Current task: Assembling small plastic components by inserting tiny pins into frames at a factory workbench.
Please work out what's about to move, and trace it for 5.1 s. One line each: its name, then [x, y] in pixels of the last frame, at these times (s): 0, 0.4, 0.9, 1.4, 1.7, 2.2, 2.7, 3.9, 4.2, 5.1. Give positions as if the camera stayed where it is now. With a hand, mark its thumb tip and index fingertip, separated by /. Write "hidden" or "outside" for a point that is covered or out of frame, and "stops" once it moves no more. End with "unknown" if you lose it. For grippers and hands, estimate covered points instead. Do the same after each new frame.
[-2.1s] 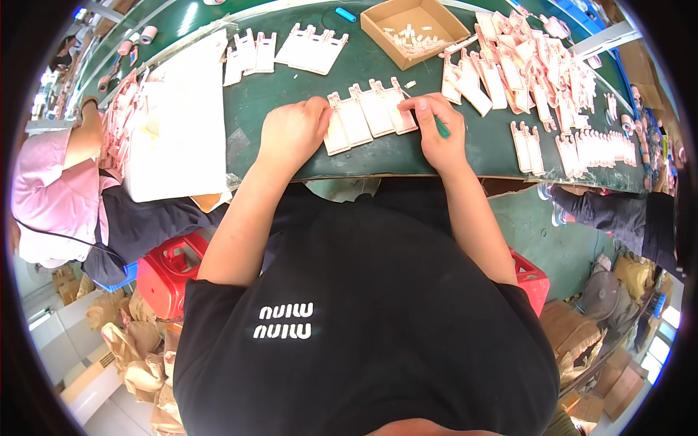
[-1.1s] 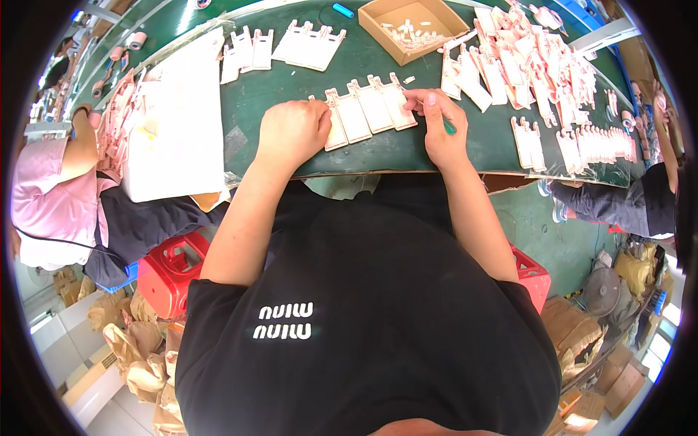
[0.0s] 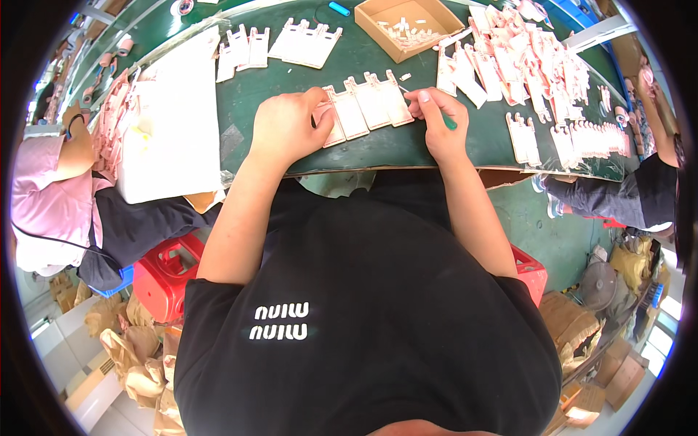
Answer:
green-handled screwdriver: [442, 116] [430, 107] [427, 108] [427, 108] [426, 107] [427, 109] [425, 106] [415, 110] [418, 108] [430, 109]
left hand: [328, 112]/[322, 100] [380, 95]/[378, 88] [381, 97]/[375, 94] [380, 97]/[374, 93] [380, 97]/[375, 92] [380, 97]/[376, 91] [379, 98]/[377, 89] [381, 99]/[381, 88] [366, 93]/[359, 84] [381, 20]/[403, 2]
right hand: [419, 93]/[407, 97] [417, 96]/[410, 96] [411, 99]/[408, 100] [408, 94]/[407, 101] [409, 88]/[407, 104] [412, 88]/[408, 104] [409, 88]/[407, 104] [397, 101]/[399, 107] [395, 99]/[399, 106] [407, 97]/[409, 110]

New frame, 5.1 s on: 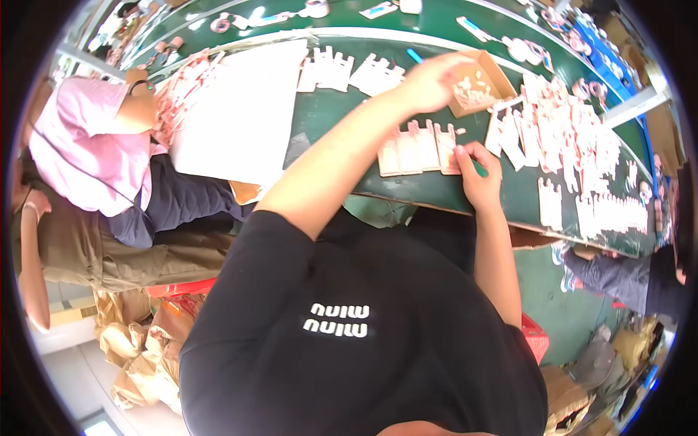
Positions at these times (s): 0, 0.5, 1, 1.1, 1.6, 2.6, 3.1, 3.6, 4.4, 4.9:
green-handled screwdriver: [476, 165] [470, 161] [452, 158] [453, 159] [451, 159] [463, 160] [460, 162] [456, 153] [450, 154] [452, 157]
left hand: [451, 77]/[472, 65] [421, 141]/[421, 132] [421, 147]/[417, 140] [422, 148]/[417, 141] [417, 143]/[414, 137] [423, 148]/[419, 139] [420, 157]/[420, 140] [417, 155]/[419, 135] [417, 154]/[419, 134] [405, 149]/[405, 129]
right hand: [459, 150]/[458, 161] [457, 153]/[455, 154] [443, 151]/[443, 152] [444, 151]/[444, 153] [439, 149]/[441, 150] [450, 153]/[451, 155] [447, 154]/[447, 156] [444, 144]/[442, 149] [439, 147]/[438, 151] [439, 151]/[441, 153]

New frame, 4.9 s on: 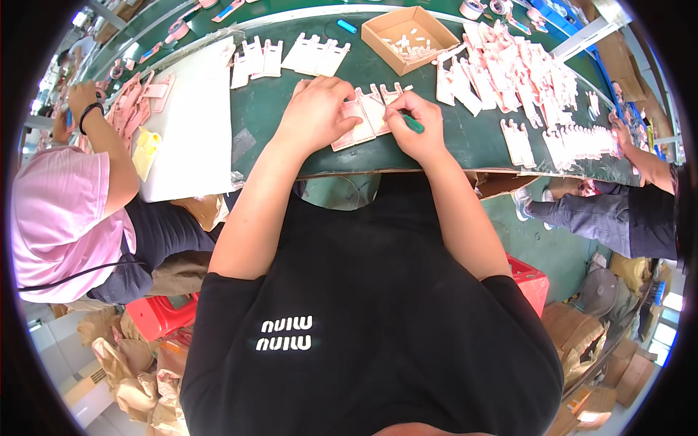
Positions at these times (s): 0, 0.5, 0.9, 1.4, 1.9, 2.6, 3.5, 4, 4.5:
green-handled screwdriver: [404, 117] [390, 121] [388, 122] [388, 123] [389, 123] [382, 123] [369, 128] stops
left hand: [353, 120]/[348, 100] [351, 123]/[347, 108] [354, 122]/[347, 112] [354, 123]/[348, 110] [353, 123]/[349, 108] [349, 120]/[348, 106] [331, 127]/[325, 114] stops
right hand: [388, 113]/[391, 114] [372, 111]/[379, 118] [372, 113]/[380, 118] [372, 113]/[381, 120] [372, 113]/[380, 121] [367, 118]/[373, 122] [355, 122]/[363, 126] stops

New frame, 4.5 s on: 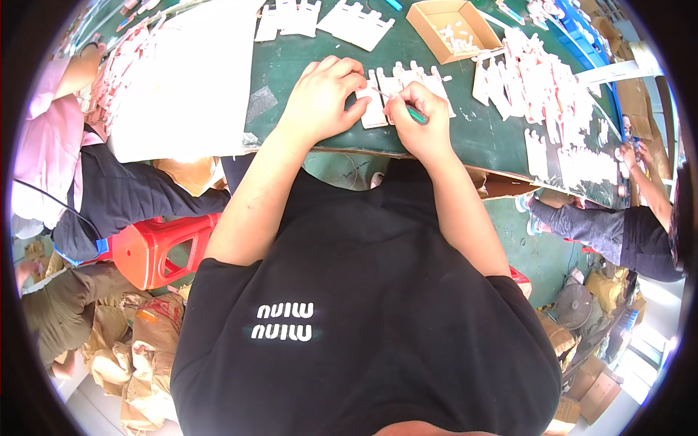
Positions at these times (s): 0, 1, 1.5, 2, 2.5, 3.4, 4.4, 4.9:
green-handled screwdriver: [407, 108] [407, 112] [402, 110] [401, 113] [538, 164] [534, 156] stops
pink plastic frame: [371, 106] [372, 106] [372, 106] [374, 103] [379, 101] [388, 97] stops
pink plastic frame: [541, 157] [541, 157] [541, 157] [541, 157] [542, 154] [523, 148] hidden hidden
pink plastic frame: [531, 154] [531, 154] [531, 154] [531, 154] [532, 151] [512, 148] hidden hidden
left hand: [363, 99]/[359, 88] [364, 101]/[362, 87] [364, 101]/[361, 87] [361, 100]/[361, 84] [392, 126]/[406, 73] [509, 150]/[509, 144] [503, 141]/[509, 136] [502, 143]/[501, 142]
right hand: [391, 98]/[396, 107] [390, 99]/[392, 110] [384, 100]/[386, 110] [379, 107]/[381, 106] [530, 149]/[538, 150] [520, 156]/[532, 148] [509, 161]/[527, 145] [512, 155]/[528, 143]

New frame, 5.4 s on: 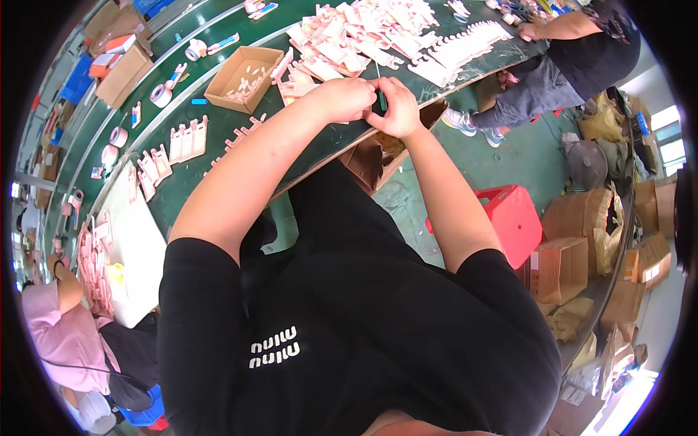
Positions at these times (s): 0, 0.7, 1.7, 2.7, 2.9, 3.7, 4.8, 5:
green-handled screwdriver: [382, 94] [433, 87] [383, 91] [361, 104] [361, 104] [346, 112] [274, 126] [276, 126]
pink plastic frame: hidden [419, 85] [445, 70] stops
pink plastic frame: hidden [340, 111] [340, 111] [341, 116] [341, 115] [340, 112] [433, 74] [433, 74]
left hand: [357, 109]/[354, 108] [381, 146]/[376, 146] [389, 178]/[393, 178] [331, 131]/[330, 131] [330, 131]/[328, 132] [346, 162]/[342, 161] [266, 152]/[266, 153] [264, 150]/[262, 151]
right hand: [366, 111]/[372, 90] [433, 93]/[428, 84] [363, 102]/[375, 86] [343, 136]/[359, 105] [343, 136]/[359, 104] [334, 131]/[342, 104] [276, 144]/[269, 126] [280, 149]/[270, 126]

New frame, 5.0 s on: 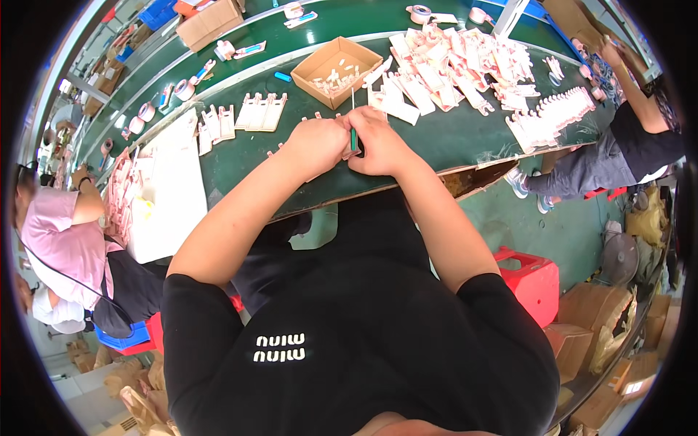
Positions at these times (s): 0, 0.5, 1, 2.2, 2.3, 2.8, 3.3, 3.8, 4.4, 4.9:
green-handled screwdriver: [353, 131] [366, 141] [367, 142] [521, 140] [520, 137] [375, 138] [367, 147] stops
pink plastic frame: [346, 140] [357, 151] [356, 151] [514, 139] stops
pink plastic frame: [321, 141] [321, 141] [321, 141] [321, 141] [321, 141] [321, 141] [350, 152] [365, 150] [363, 159] hidden
left hand: [333, 150]/[332, 150] [343, 161]/[343, 156] [339, 162]/[341, 157] [372, 245]/[371, 239] [371, 243]/[372, 239] [356, 233]/[370, 230] [345, 214]/[359, 230] [367, 167]/[366, 164] [351, 169]/[346, 168] [350, 164]/[348, 163]
right hand: [350, 155]/[347, 129] [355, 165]/[359, 132] [355, 165]/[362, 136] [508, 142]/[519, 133] [508, 140]/[519, 131] [360, 146]/[366, 127] [362, 164]/[355, 143] [373, 170]/[367, 145] [362, 174]/[364, 144] [361, 173]/[366, 146]

